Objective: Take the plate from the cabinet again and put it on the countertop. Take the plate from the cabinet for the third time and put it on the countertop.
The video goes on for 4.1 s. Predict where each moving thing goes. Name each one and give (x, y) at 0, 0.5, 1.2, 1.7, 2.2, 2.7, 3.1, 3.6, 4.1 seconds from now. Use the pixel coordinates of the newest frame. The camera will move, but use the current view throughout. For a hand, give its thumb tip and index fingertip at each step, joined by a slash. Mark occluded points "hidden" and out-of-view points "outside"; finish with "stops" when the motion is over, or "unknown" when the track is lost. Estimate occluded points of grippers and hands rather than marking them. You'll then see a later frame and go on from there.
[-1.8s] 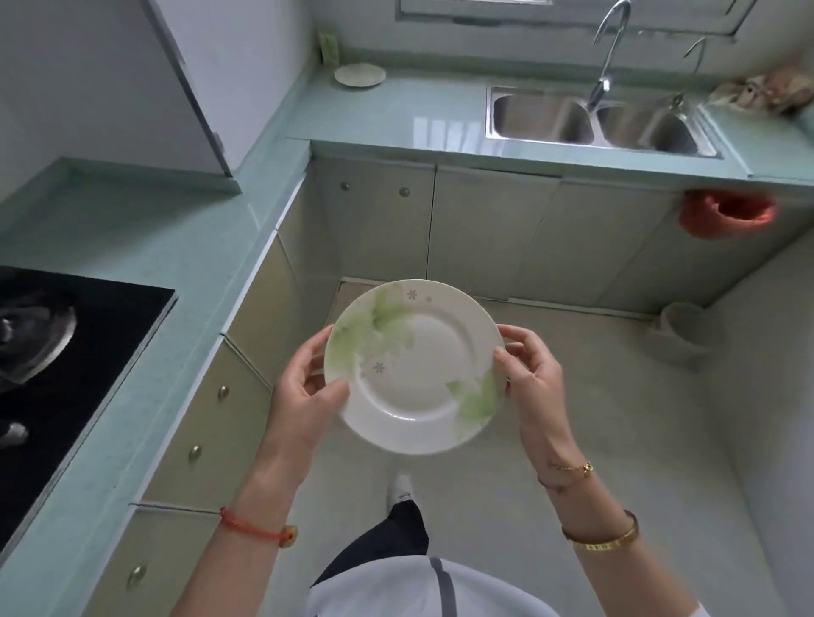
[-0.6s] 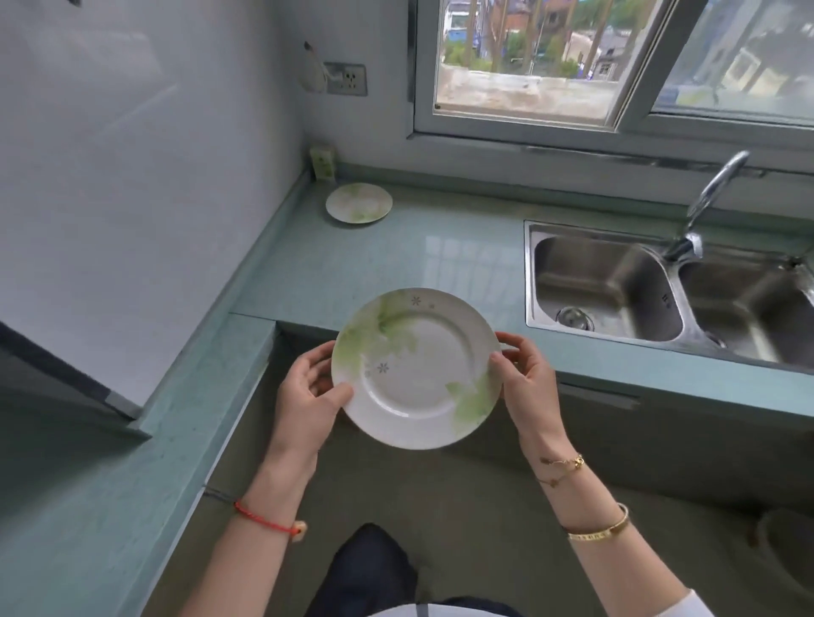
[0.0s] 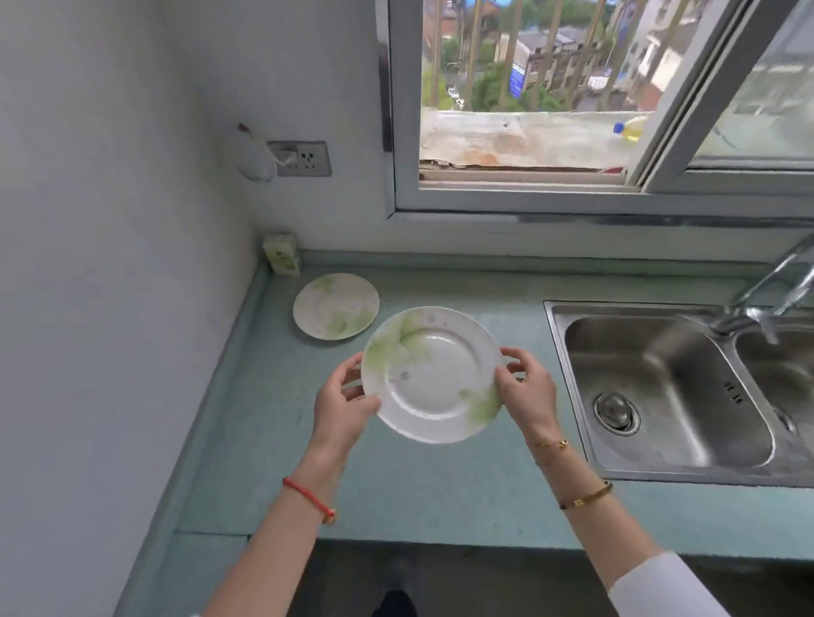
white plate with green leaf pattern: (432, 374) (437, 307) (439, 313) (440, 309) (443, 309) (443, 309) hidden hidden hidden
left hand: (375, 404)/(365, 356) (398, 320)/(388, 295) (402, 328)/(396, 302) (404, 320)/(389, 301) (325, 355)/(316, 338) outside unknown
right hand: (499, 363)/(496, 349) (485, 307)/(487, 299) (484, 313)/(482, 305) (481, 308)/(485, 301) (426, 314)/(416, 309) (310, 512)/(288, 509) outside unknown

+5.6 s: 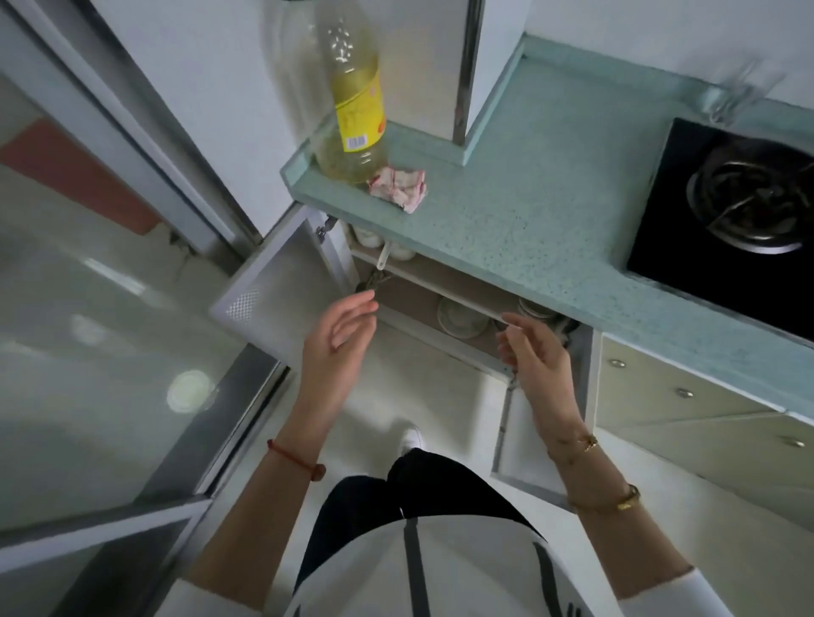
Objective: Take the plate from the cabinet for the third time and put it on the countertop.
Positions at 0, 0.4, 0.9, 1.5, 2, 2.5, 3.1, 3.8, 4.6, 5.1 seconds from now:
white plate with green leaf pattern: (462, 318) (462, 318) (462, 318) (460, 314) (461, 314) (458, 318) (439, 348) (470, 360) outside outside
left hand: (373, 323)/(374, 296) (400, 274)/(407, 259) (421, 303)/(427, 295) (444, 312)/(444, 306) (448, 312)/(446, 308) (433, 316)/(438, 311) (409, 343)/(414, 326) (419, 336)/(438, 310) outside outside
right hand: (511, 332)/(502, 320) (483, 305)/(481, 300) (469, 335)/(466, 332) (475, 329)/(482, 331) (473, 324)/(483, 327) (470, 331)/(475, 332) (462, 367)/(469, 362) (507, 412)/(515, 403) outside outside

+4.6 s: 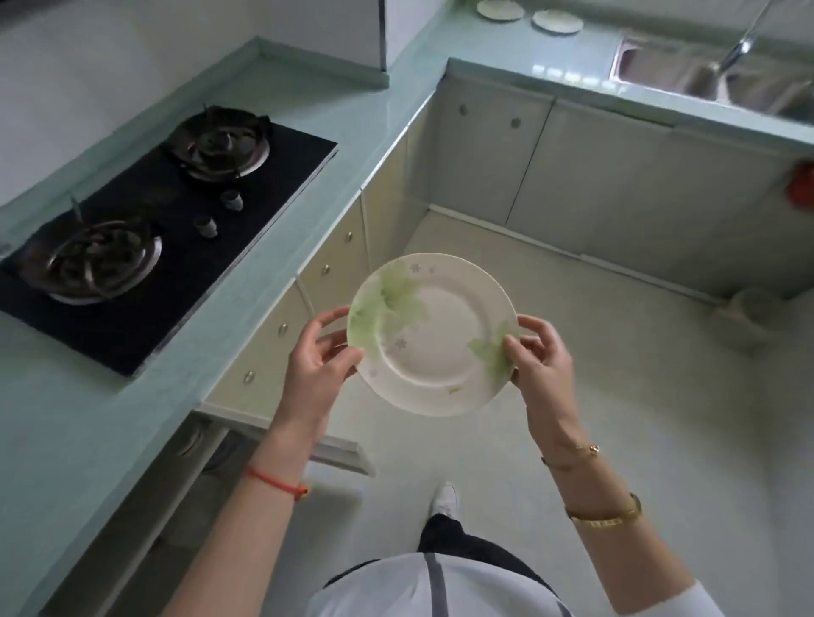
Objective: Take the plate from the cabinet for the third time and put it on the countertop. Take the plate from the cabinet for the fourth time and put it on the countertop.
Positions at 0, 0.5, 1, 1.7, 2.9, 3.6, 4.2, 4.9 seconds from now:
white plate with green leaf pattern: (432, 333) (530, 183) (543, 50) outside (482, 25) stops
left hand: (363, 354)/(352, 312) (475, 192)/(469, 163) (499, 54)/(502, 25) outside (461, 29)/(458, 23) (459, 32)/(455, 27) outside (504, 31)/(491, 22)
right hand: (505, 338)/(509, 319) (588, 193)/(588, 181) (589, 64)/(590, 57) outside (504, 27)/(506, 30) (501, 29)/(504, 34) outside (500, 1)/(494, 6)

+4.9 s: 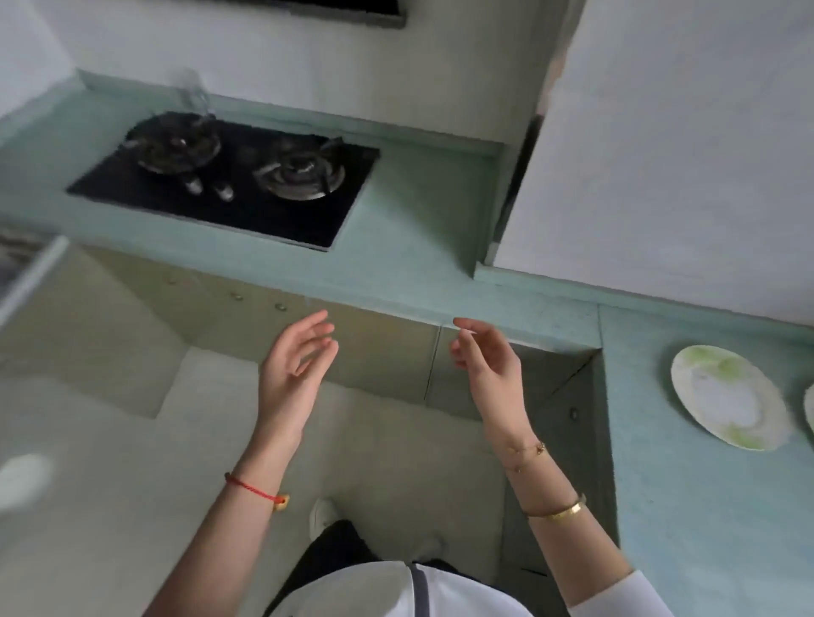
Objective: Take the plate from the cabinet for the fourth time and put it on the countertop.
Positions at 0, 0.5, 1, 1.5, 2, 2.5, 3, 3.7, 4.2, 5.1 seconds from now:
white plate with green leaf pattern: hidden hidden hidden hidden hidden (102, 287) (102, 287) (102, 287) (148, 298) (120, 306)
left hand: (336, 344)/(329, 314) outside outside outside outside outside outside (62, 288)/(68, 284) (125, 300)/(127, 294) (95, 312)/(103, 303)
right hand: (461, 333)/(453, 328) (69, 381)/(64, 375) outside outside outside outside outside (102, 302)/(109, 303) (158, 308)/(166, 310) (134, 317)/(137, 316)

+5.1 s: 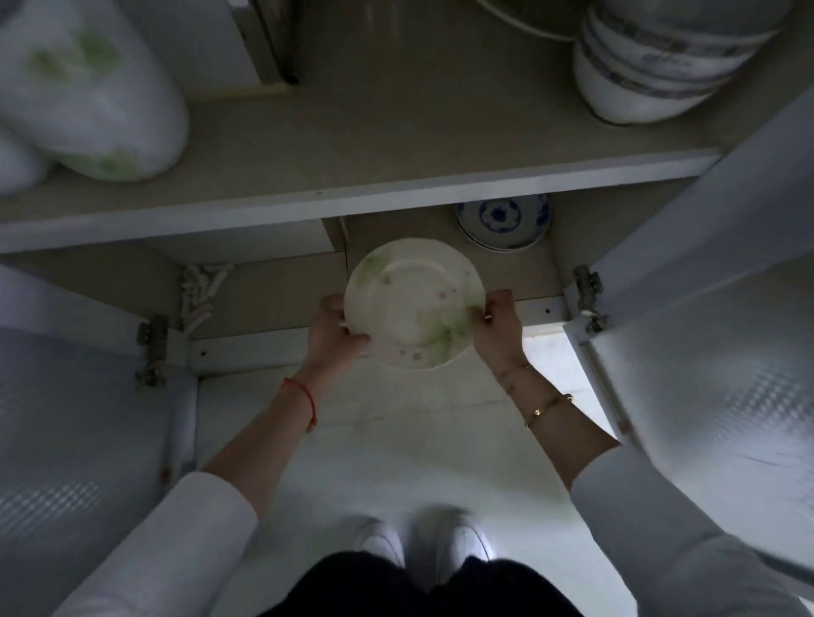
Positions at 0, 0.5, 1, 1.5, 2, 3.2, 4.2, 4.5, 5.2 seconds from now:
white plate with green leaf pattern: (415, 303) (455, 404) hidden hidden hidden hidden hidden hidden hidden
left hand: (371, 343)/(356, 313) (311, 512)/(276, 398) unknown
right hand: (474, 314)/(480, 309) (626, 438)/(620, 373) unknown

